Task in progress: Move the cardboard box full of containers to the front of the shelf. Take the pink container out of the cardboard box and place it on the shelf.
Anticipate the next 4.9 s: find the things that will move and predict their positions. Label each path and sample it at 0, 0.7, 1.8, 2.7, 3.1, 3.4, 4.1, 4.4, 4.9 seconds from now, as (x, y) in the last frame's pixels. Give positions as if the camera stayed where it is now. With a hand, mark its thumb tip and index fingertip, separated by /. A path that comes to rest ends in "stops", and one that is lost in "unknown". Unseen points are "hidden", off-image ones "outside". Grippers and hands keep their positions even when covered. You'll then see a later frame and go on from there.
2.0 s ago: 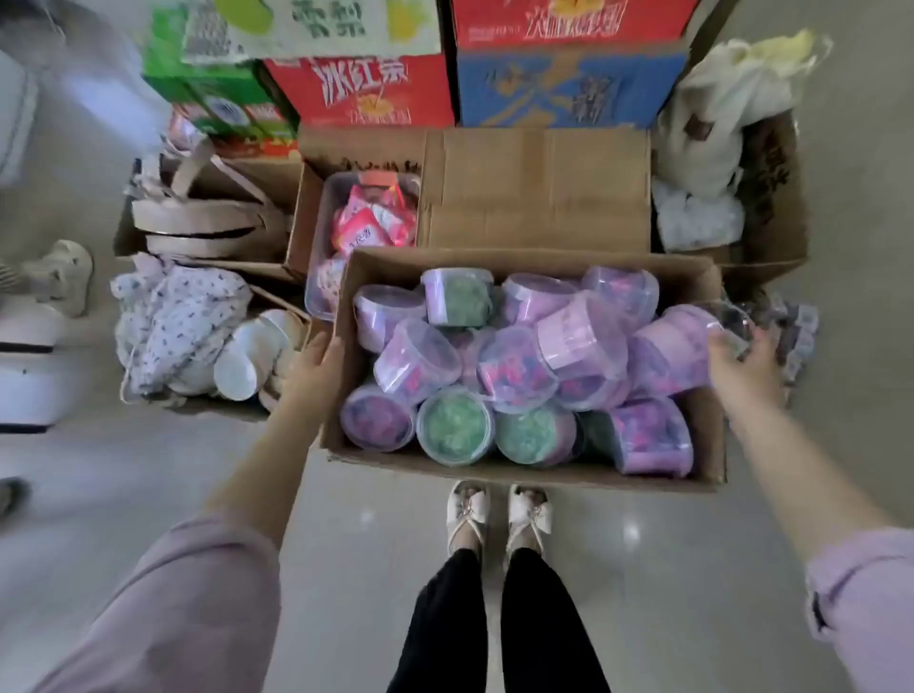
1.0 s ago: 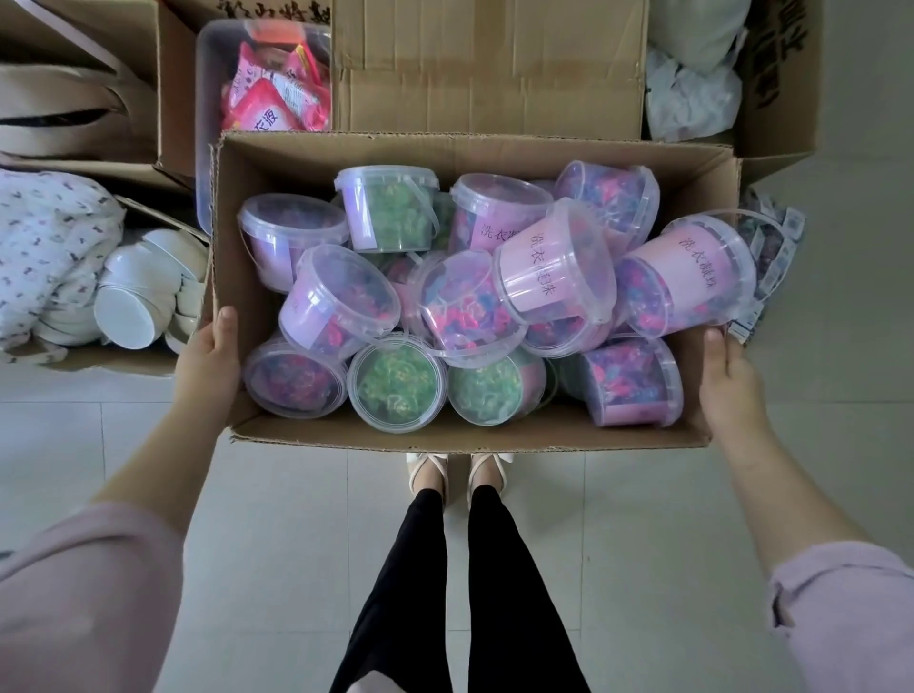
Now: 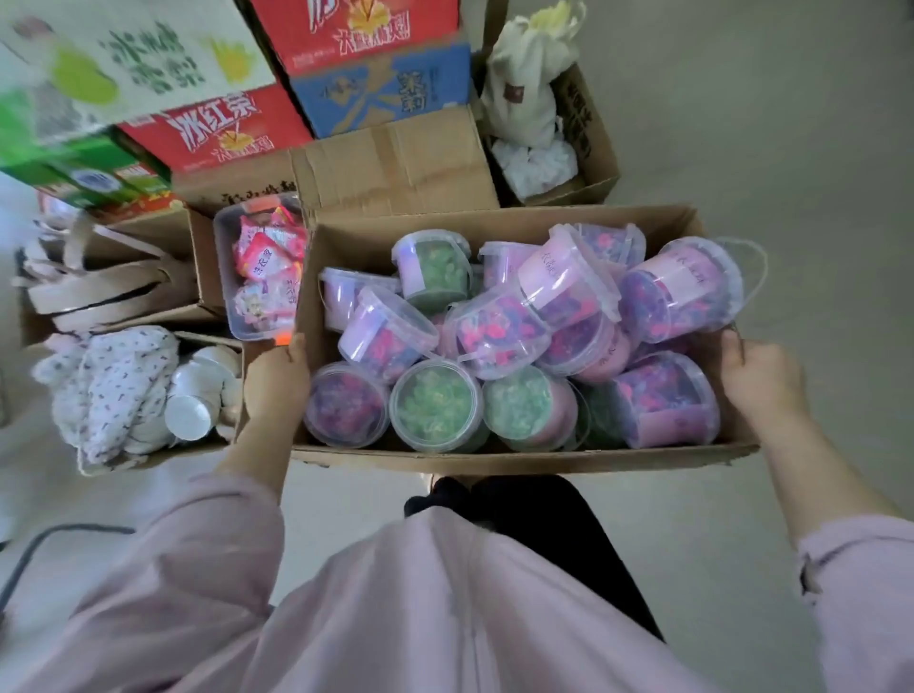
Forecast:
open cardboard box of containers: (517, 343) outside outside outside outside outside outside outside outside
pink-labelled plastic tub: (568, 280) outside outside outside outside outside outside outside outside
pink-labelled plastic tub: (683, 290) outside outside outside outside outside outside outside outside
pink-labelled plastic tub: (354, 296) outside outside outside outside outside outside stops
pink-labelled plastic tub: (386, 334) outside outside outside outside outside outside stops
pink-labelled plastic tub: (510, 264) outside outside outside outside outside outside stops
pink-labelled plastic tub: (498, 330) outside outside outside outside outside outside stops
pink-labelled plastic tub: (611, 247) outside outside outside outside outside outside stops
pink-labelled plastic tub: (587, 347) outside outside outside outside outside outside stops
left hand: (292, 338)/(291, 361) outside/(864, 239) outside outside outside outside outside outside outside
right hand: (732, 334)/(739, 365) outside outside outside outside outside outside outside outside

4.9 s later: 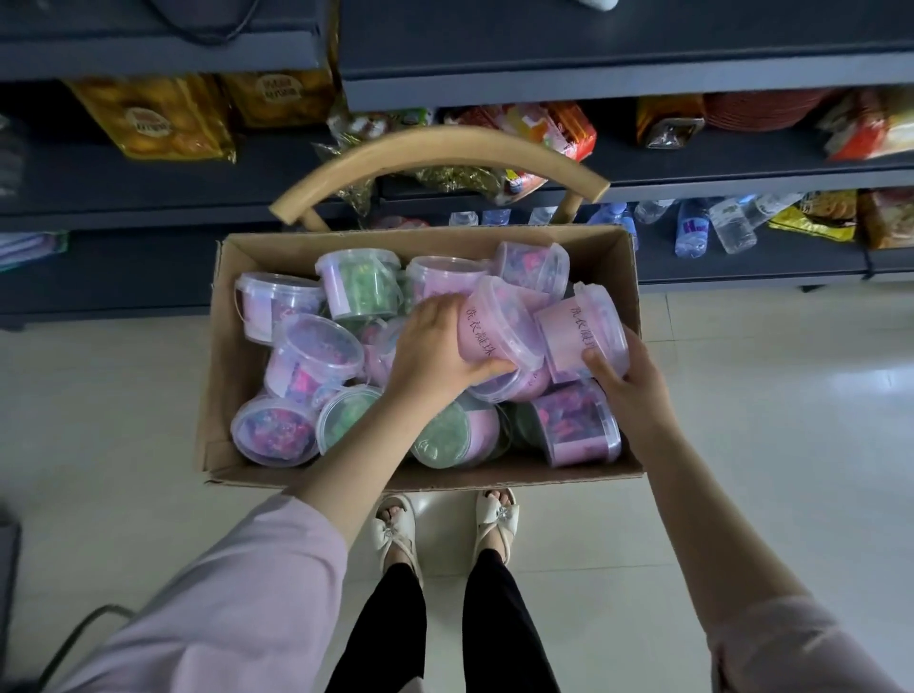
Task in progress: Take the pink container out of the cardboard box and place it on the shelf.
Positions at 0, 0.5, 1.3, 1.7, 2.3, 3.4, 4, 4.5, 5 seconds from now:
pink-labelled plastic tub: (500, 330) (255, 392) hidden hidden hidden hidden hidden hidden hidden
pink-labelled plastic tub: (581, 334) (488, 334) hidden hidden hidden hidden hidden hidden hidden
left hand: (512, 363)/(466, 296) (242, 395)/(239, 379) unknown
right hand: (584, 350)/(597, 328) (535, 357)/(518, 374) unknown

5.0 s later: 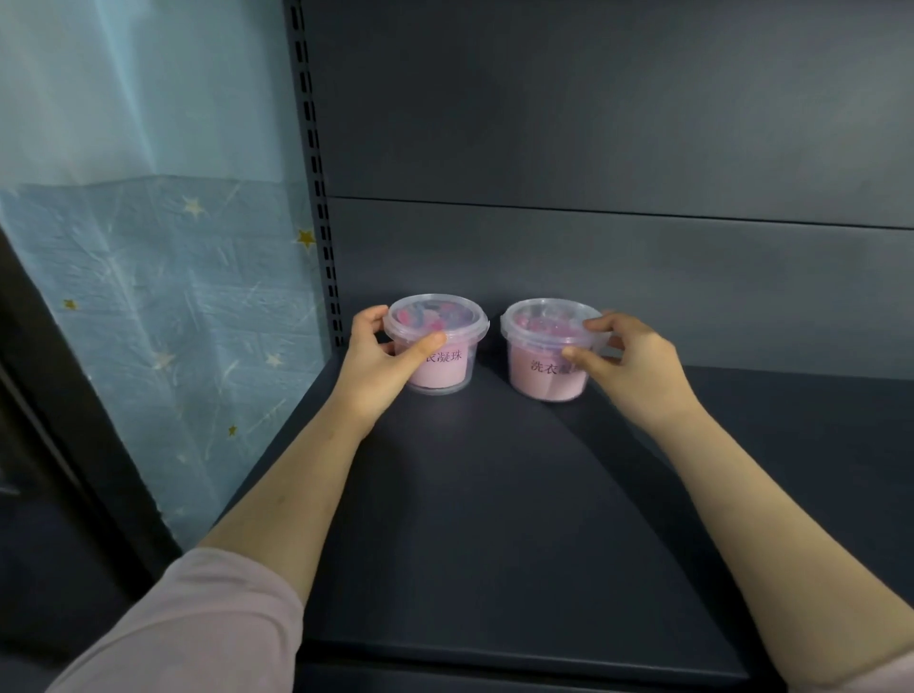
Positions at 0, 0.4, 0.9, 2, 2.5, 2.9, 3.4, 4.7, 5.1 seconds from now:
pink-labelled plastic tub: (550, 349) (540, 349) (500, 340) stops
left hand: (445, 338)/(395, 306) (447, 343)/(397, 308) (702, 367)/(691, 298) outside outside outside outside outside outside/(891, 507)
right hand: (566, 350)/(584, 327) (554, 351)/(571, 320) outside unknown

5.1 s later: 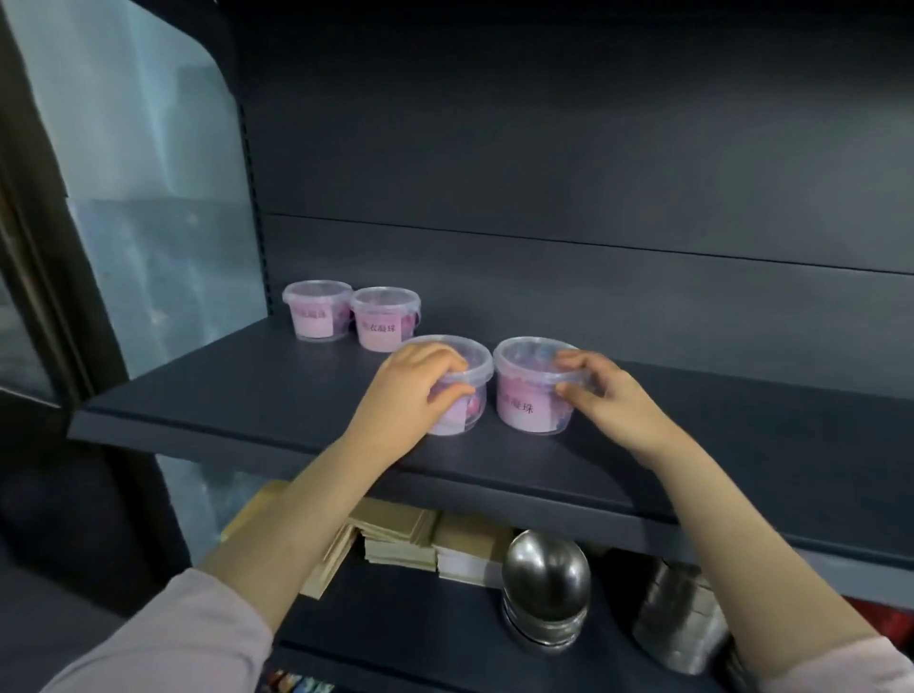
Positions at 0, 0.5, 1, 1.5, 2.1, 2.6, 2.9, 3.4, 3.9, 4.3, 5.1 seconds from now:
pink-labelled plastic tub: (450, 383) (458, 326) (456, 324) (458, 325) (454, 316) stops
pink-labelled plastic tub: (537, 384) (523, 335) (521, 333) (520, 333) (527, 329) stops
left hand: (464, 388)/(459, 373) (448, 322)/(464, 309) (448, 317)/(445, 305) (452, 320)/(447, 304) (592, 451)/(608, 428) outside outside outside outside outside outside
right hand: (559, 390)/(550, 371) (525, 325)/(537, 315) (522, 327)/(535, 319) (523, 324)/(534, 309) (766, 549)/(814, 522) unknown

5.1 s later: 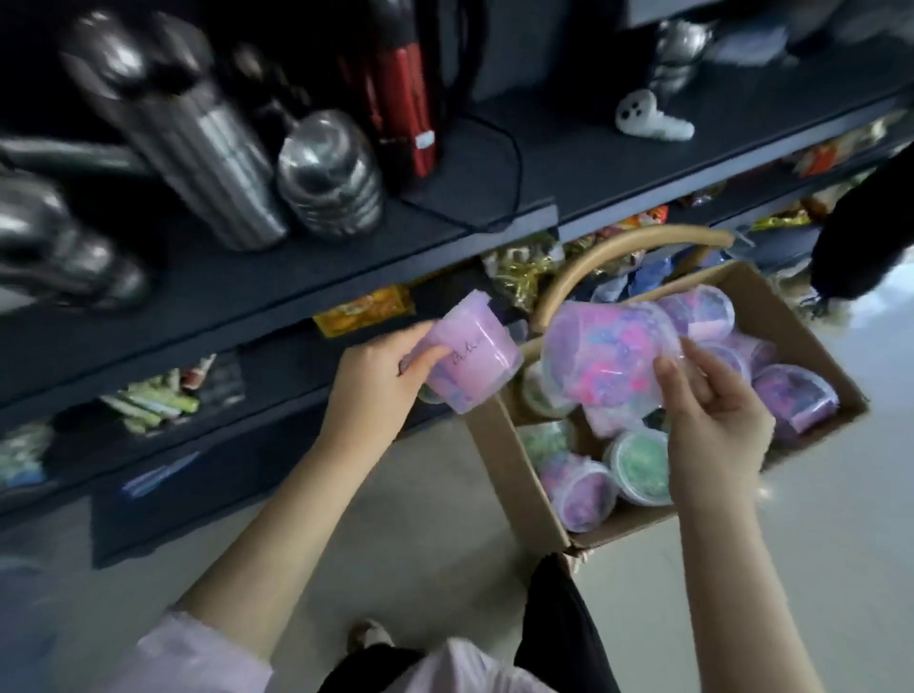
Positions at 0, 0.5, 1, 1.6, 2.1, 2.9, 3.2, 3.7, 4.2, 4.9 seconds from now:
pink-labelled plastic tub: (468, 353) outside hidden outside hidden hidden hidden hidden hidden hidden
pink-labelled plastic tub: (610, 354) outside hidden outside outside hidden hidden hidden hidden hidden

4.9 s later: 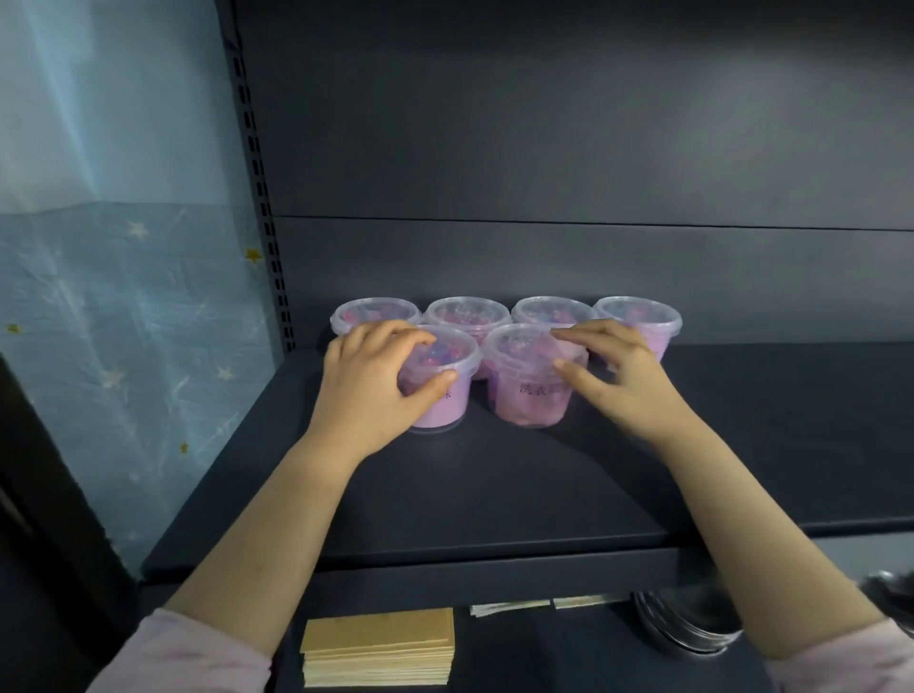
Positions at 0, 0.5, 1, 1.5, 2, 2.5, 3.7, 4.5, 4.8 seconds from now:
pink-labelled plastic tub: (436, 376) (409, 374) stops
pink-labelled plastic tub: (533, 374) (505, 370) stops
pink-labelled plastic tub: hidden hidden outside outside outside outside outside (713, 403) (682, 389)
pink-labelled plastic tub: hidden hidden outside outside outside outside outside (824, 410) (796, 392)
left hand: (450, 374)/(433, 342) (894, 436)/(890, 394) outside outside outside outside outside (769, 438)/(658, 364) (685, 430)/(702, 360)
right hand: (555, 367)/(550, 337) outside unknown

